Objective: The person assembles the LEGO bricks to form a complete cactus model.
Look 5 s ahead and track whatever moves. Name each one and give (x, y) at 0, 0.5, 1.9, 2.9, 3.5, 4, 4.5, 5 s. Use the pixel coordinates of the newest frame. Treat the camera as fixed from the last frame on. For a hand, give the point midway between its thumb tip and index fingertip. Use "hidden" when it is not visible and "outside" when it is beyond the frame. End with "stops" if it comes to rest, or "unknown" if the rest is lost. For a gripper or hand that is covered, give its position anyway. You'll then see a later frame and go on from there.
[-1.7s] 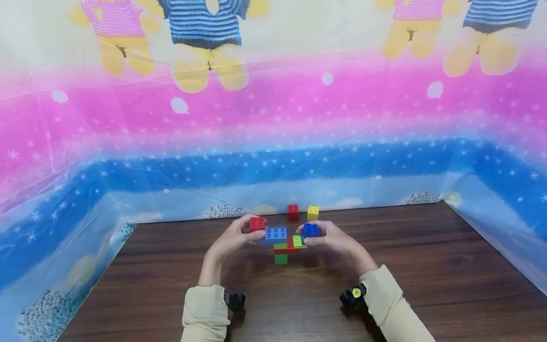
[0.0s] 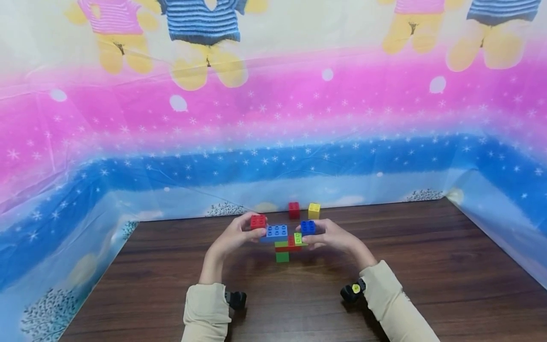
right hand: (293, 231) (293, 233) (294, 225) (319, 212) (324, 214) (313, 207) stops

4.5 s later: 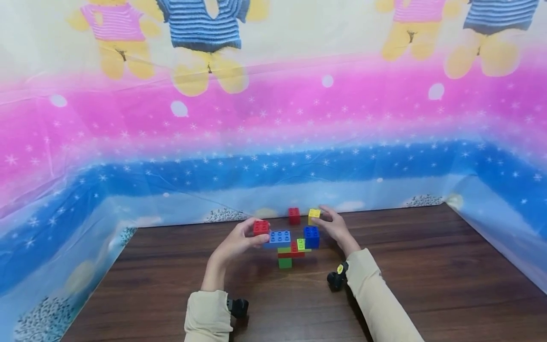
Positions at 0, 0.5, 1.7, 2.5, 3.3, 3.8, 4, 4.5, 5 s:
yellow square brick: (314, 217) (315, 217) (323, 209) (297, 214) (291, 223) stops
left hand: (265, 229) (264, 229) (264, 229) (268, 224) (270, 221) (265, 216) (267, 216) (270, 220) (270, 221)
right hand: (309, 210) (310, 212) (319, 203) (292, 209) (283, 216) stops

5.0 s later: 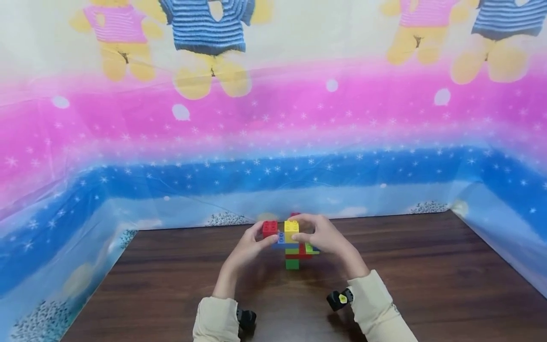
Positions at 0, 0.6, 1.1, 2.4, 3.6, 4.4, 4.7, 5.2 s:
red square brick: (295, 216) (295, 216) (295, 216) (295, 216) (303, 218) (301, 205) (295, 210) (293, 213)
right hand: (284, 225) (286, 226) (298, 209) (294, 212) (299, 215) (296, 198) (291, 203) (288, 205)

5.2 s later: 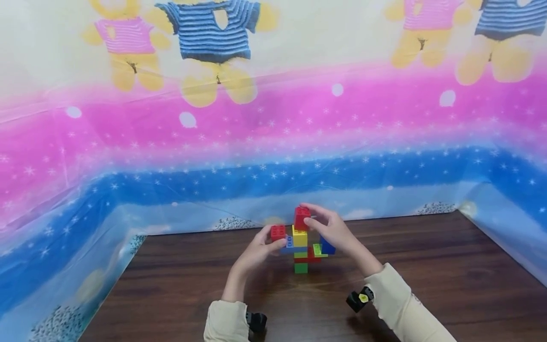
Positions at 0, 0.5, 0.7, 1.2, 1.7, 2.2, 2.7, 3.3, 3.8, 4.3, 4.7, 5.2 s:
multicolored LEGO cactus model: (300, 254) (300, 254) (301, 254) (301, 255) (301, 255) (301, 253) (300, 253) (300, 252) (300, 253) (305, 253) (313, 250) (320, 254)
dark blue square brick: (327, 247) (327, 247) hidden hidden hidden hidden hidden hidden hidden (332, 255) (345, 251) (356, 254)
yellow square brick: (300, 237) (300, 237) (300, 237) (300, 237) (300, 237) (300, 237) (300, 237) (300, 237) (300, 237) (305, 239) (316, 233) (323, 235)
red square brick: (302, 219) (300, 221) (301, 222) (300, 222) (301, 222) (300, 222) (299, 221) (299, 221) (298, 221) (306, 219) (317, 212) (323, 213)
left hand: (280, 230) (280, 231) (280, 231) (280, 233) (280, 231) (280, 230) (279, 230) (279, 230) (279, 230) (283, 229) (289, 225) (297, 228)
right hand: (295, 209) (293, 213) (292, 215) (292, 217) (291, 218) (291, 217) (290, 216) (290, 217) (289, 218) (298, 213) (309, 205) (316, 204)

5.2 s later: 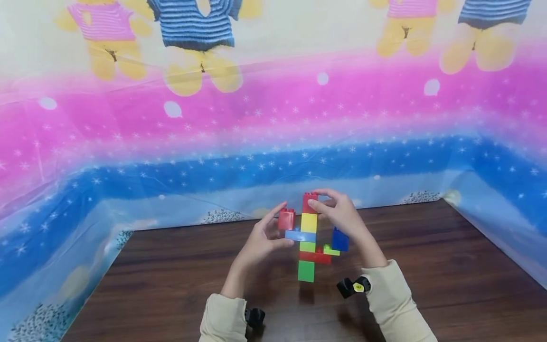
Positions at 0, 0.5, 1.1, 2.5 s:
multicolored LEGO cactus model: (307, 243) (306, 239) (290, 228) (297, 238)
dark blue square brick: (340, 240) (339, 234) (321, 217) (326, 230)
yellow square brick: (309, 223) (306, 217) (288, 207) (296, 220)
red square brick: (310, 203) (307, 198) (286, 188) (295, 207)
left hand: (284, 218) (282, 215) (266, 209) (274, 221)
right hand: (303, 195) (306, 191) (309, 214) (311, 232)

